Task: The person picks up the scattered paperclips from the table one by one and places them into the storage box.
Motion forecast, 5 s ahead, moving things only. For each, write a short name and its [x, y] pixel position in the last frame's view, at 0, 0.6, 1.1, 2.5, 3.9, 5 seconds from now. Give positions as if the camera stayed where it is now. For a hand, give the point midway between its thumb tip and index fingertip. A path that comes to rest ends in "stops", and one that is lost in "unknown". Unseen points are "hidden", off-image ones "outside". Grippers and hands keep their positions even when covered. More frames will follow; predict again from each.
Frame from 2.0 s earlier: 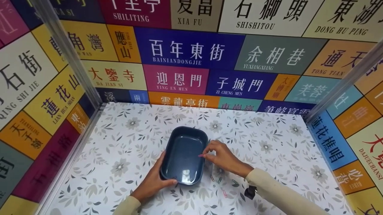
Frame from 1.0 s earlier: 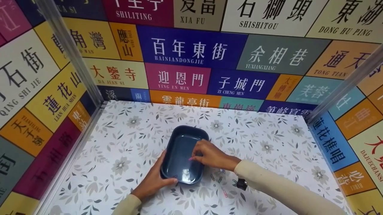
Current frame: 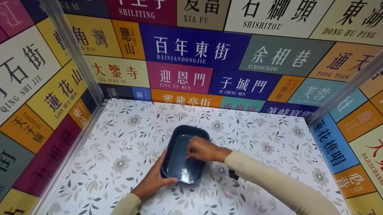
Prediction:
right hand: [192, 154] [192, 150] [190, 151] [202, 135] [234, 146] [235, 159]

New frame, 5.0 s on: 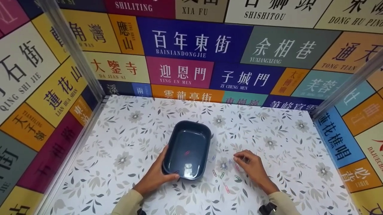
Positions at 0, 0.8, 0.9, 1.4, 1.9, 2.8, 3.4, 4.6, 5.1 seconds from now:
blue paperclip: [224, 165] [224, 165] [224, 165] [224, 165] [224, 165] [227, 163] [228, 162] [216, 156] [212, 154]
right hand: [238, 155] [236, 155] [236, 155] [234, 157] [233, 158] [235, 160] [235, 158] [223, 153] [218, 151]

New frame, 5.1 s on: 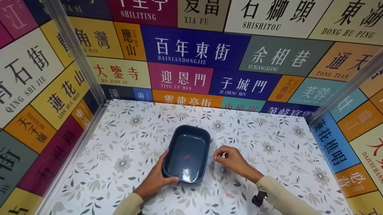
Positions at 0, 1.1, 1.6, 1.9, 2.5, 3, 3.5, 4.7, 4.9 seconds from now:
blue paperclip: [211, 158] [198, 156] [193, 156] [191, 157] [191, 155] [188, 156] stops
right hand: [217, 154] [205, 153] [200, 152] [198, 152] [199, 150] [194, 151] [192, 152] [203, 143] [208, 144]

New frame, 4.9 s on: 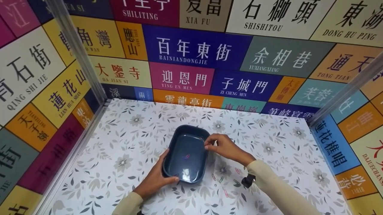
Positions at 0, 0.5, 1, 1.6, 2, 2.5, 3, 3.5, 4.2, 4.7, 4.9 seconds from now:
right hand: [208, 144] [218, 148] [220, 154] [219, 157] stops

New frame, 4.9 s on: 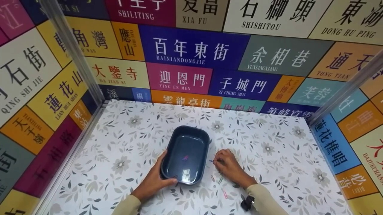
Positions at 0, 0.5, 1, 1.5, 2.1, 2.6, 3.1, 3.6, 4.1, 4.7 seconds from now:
blue paperclip: [211, 161] [212, 161] [216, 156] [216, 156] [212, 156] [204, 158] [198, 160] [193, 162] [187, 163] hidden
right hand: [218, 160] [219, 160] [222, 157] [223, 154] [218, 153] [210, 155] [205, 158] [199, 160] [193, 160] [188, 164]

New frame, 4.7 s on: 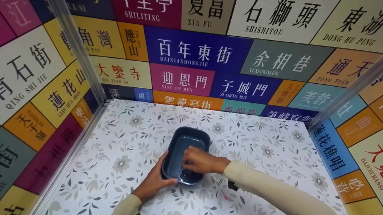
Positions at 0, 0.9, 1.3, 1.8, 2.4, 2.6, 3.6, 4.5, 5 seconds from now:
right hand: [188, 165] [183, 170] [182, 171] [186, 165] [193, 162] [195, 162] [208, 163] [221, 167] [227, 167]

